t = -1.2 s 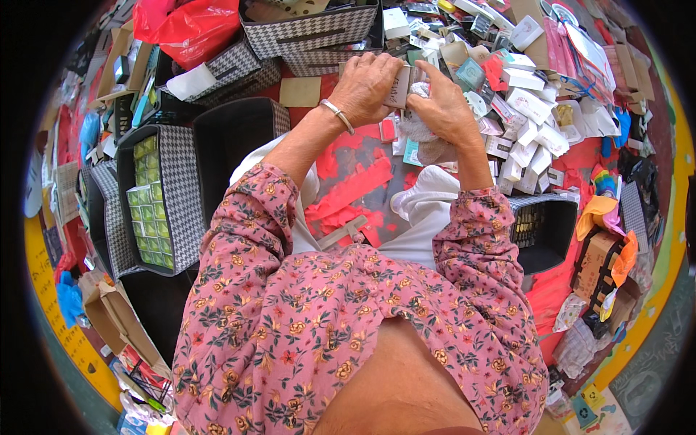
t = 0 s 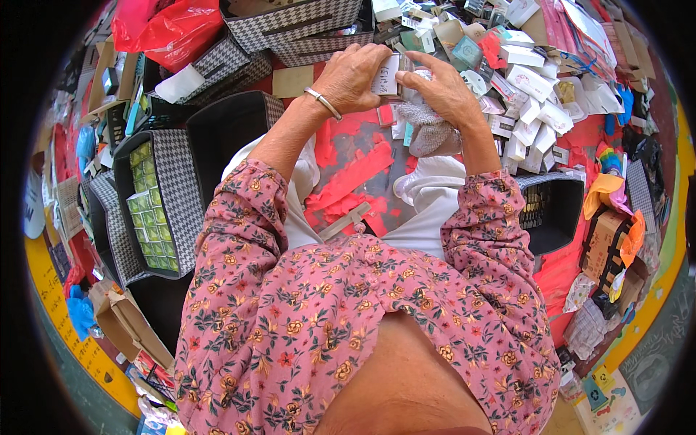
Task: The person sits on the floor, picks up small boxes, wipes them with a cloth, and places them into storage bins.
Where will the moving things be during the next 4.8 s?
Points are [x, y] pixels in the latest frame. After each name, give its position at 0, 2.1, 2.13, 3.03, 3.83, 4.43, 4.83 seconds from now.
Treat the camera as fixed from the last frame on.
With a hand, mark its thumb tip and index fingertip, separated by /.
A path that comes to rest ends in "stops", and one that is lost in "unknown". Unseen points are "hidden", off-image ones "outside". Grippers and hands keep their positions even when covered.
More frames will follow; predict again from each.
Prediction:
white cardboard box with brown stripe: [389, 76] [392, 59] [393, 59] [393, 55] [411, 44] [399, 53] [396, 56]
grey wiping cloth: [428, 122] [452, 122] [451, 128] [431, 120] [435, 115] [430, 123] [428, 132]
pale green ceramic vase: hidden hidden hidden hidden [398, 40] [379, 51] [377, 59]
left hand: [382, 92]/[387, 57] [375, 87]/[379, 34] [379, 88]/[381, 32] [373, 42]/[392, 48] [390, 66]/[396, 27] [368, 99]/[373, 11] [386, 93]/[387, 13]
right hand: [400, 78]/[411, 56] [446, 69]/[444, 56] [440, 71]/[436, 57] [444, 68]/[435, 52] [457, 60]/[445, 52] [448, 64]/[435, 48] [444, 66]/[424, 49]

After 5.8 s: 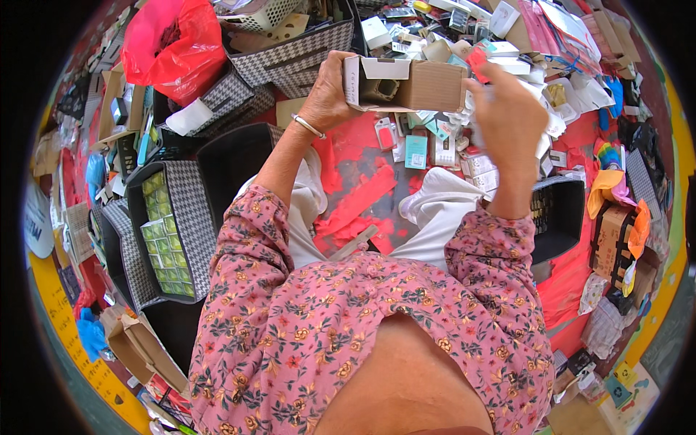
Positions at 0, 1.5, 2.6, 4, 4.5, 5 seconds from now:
white cardboard box with brown stripe: [386, 85] [400, 97] [384, 90] [378, 79] [378, 72] [379, 69]
grey wiping cloth: [478, 117] [450, 121] [429, 146] [452, 132] [449, 133] [447, 129]
pale green ceramic vase: [384, 87] [399, 103] [395, 93] [425, 66] [427, 58] [433, 51]
left hand: [371, 104]/[357, 58] [387, 126]/[380, 80] [379, 111]/[370, 70] [363, 107]/[351, 66] [365, 102]/[349, 62] [365, 99]/[348, 59]
right hand: [472, 81]/[487, 78] [435, 58]/[446, 58] [401, 108]/[403, 101] [456, 76]/[453, 70] [463, 68]/[455, 65] [471, 67]/[461, 59]

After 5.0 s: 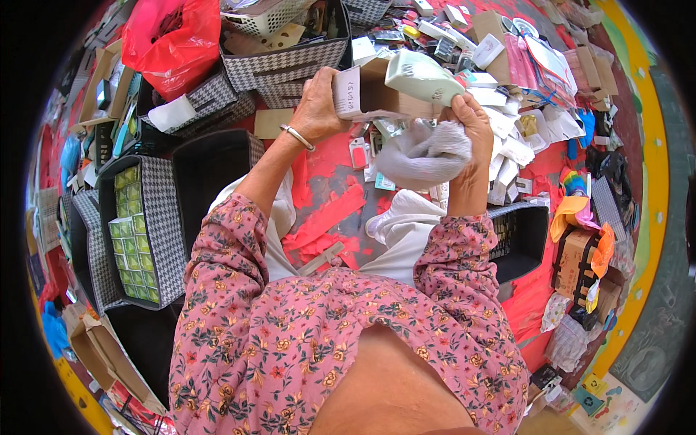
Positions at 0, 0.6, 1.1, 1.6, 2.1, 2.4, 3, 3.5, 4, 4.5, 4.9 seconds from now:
white cardboard box with brown stripe: [368, 91] [362, 82] [357, 82] [356, 81] [358, 83] [354, 85] [367, 105] [373, 115] [378, 100] [373, 90] [385, 102]
grey wiping cloth: [426, 154] [423, 143] [454, 113] [457, 159] [415, 169] [412, 168] [399, 159] [420, 168] [452, 158] [435, 140] [429, 151]
pale green ceramic vase: [423, 80] [419, 80] [400, 86] [490, 89] [418, 88] [405, 89] [386, 101] [380, 100] [376, 100] hidden hidden
left hand: [350, 118]/[340, 77] [352, 109]/[335, 71] [354, 106]/[336, 68] [352, 111]/[333, 62] [364, 103]/[333, 63] [349, 96]/[330, 64] [365, 125]/[353, 81] [370, 145]/[365, 100] [368, 134]/[364, 78] [374, 127]/[352, 72] [381, 143]/[371, 84]
right hand: [456, 99]/[448, 90] [431, 114]/[435, 107] [417, 128]/[413, 114] [512, 130]/[516, 124] [453, 106]/[449, 101] [439, 101]/[433, 100] [389, 113]/[392, 110] [395, 122]/[392, 118] [452, 108]/[459, 115] [448, 89]/[458, 75] [408, 100]/[433, 51]

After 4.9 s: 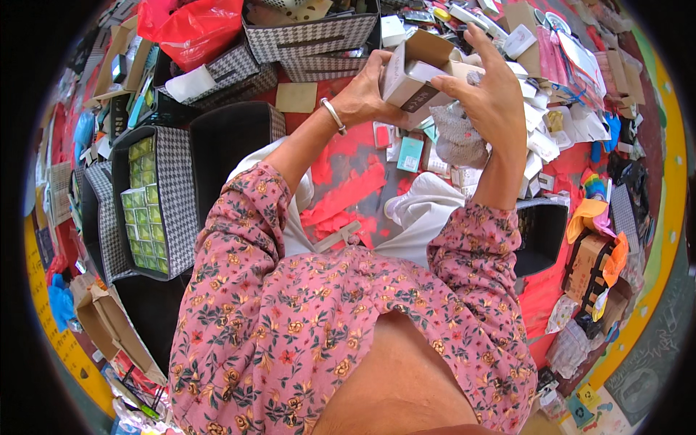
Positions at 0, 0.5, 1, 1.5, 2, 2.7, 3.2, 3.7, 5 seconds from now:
white cardboard box with brown stripe: [415, 78] [414, 84] [405, 62] [400, 58] [397, 59] [412, 75] [410, 98] [393, 70] [368, 61]
grey wiping cloth: [459, 133] [456, 142] [446, 124] [418, 115] [411, 113] [492, 100] [448, 107] [439, 74] [414, 132]
left hand: [409, 121]/[401, 60] [408, 122]/[400, 64] [403, 100]/[383, 44] [405, 102]/[384, 47] [402, 95]/[378, 45] [402, 111]/[389, 54] [402, 133]/[407, 76] [398, 104]/[397, 60] [315, 29]/[369, 23]
right hand: [441, 78]/[468, 31] [431, 86]/[436, 67] [475, 46]/[483, 32] [419, 60]/[419, 35] [410, 58]/[413, 38] [577, 74]/[564, 70] [448, 51]/[441, 55] [450, 46]/[431, 34] [394, 90]/[386, 98]

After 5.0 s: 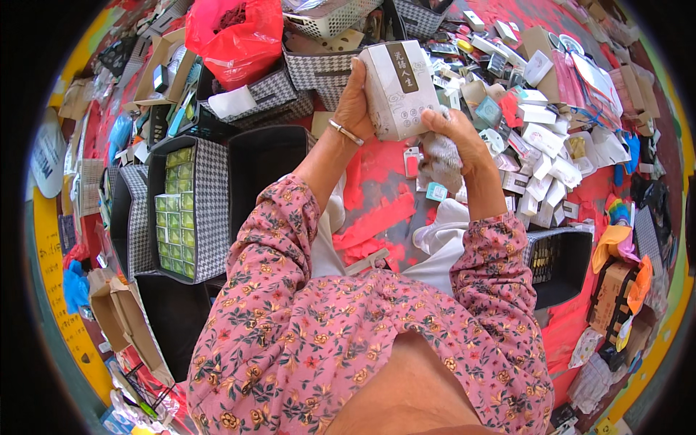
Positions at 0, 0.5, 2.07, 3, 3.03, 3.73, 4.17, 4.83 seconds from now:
white cardboard box with brown stripe: [398, 89] [411, 129] [406, 92] [423, 111] [417, 108] [418, 92] stops
grey wiping cloth: [440, 156] [425, 74] [437, 165] [433, 89] [425, 90] [423, 130] [422, 128] [417, 133]
left hand: [351, 58]/[398, 55] [389, 76]/[425, 87] [368, 56]/[404, 66] [429, 108]/[417, 80] [426, 105]/[414, 80] [411, 84]/[394, 66] [413, 85]/[398, 66] [412, 85]/[402, 63]
right hand: [422, 116]/[414, 124] [411, 78]/[430, 61] [424, 118]/[424, 113] [432, 78]/[444, 66] [429, 83]/[438, 70] [405, 134]/[453, 95] [409, 132]/[456, 93] [405, 136]/[457, 94]

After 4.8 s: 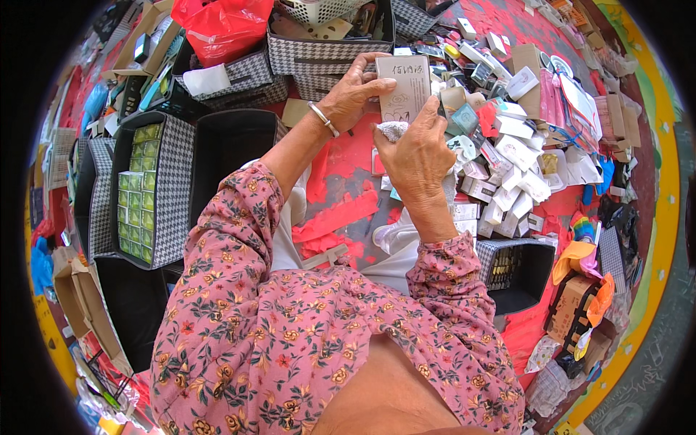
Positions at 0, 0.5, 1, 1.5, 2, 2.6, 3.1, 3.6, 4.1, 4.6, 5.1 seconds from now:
white cardboard box with brown stripe: [403, 89] [405, 86] [400, 87] [388, 87] [406, 120] [218, 118] [219, 215] [232, 226] [221, 232] [216, 234] [226, 230]
grey wiping cloth: [391, 132] [418, 135] [415, 157] [406, 160] [462, 105] [418, 153] [415, 151] [408, 160] [405, 168] stops
left hand: [395, 83]/[388, 60] [376, 59]/[389, 49] [375, 77]/[383, 49] [370, 62]/[370, 50] [398, 90]/[404, 79] [191, 97]/[197, 59] [208, 211]/[200, 217] [224, 221]/[209, 233] [231, 231]/[214, 226] [237, 233]/[234, 217] [234, 235]/[232, 230]
right hand: [378, 133]/[440, 97] [404, 116]/[438, 92] [412, 112]/[427, 95] [407, 110]/[413, 91] [480, 79]/[480, 83] [416, 103]/[412, 108] [402, 110]/[406, 114] [393, 118]/[398, 122] [389, 127]/[394, 133] [386, 132]/[394, 137] [384, 131]/[392, 135]

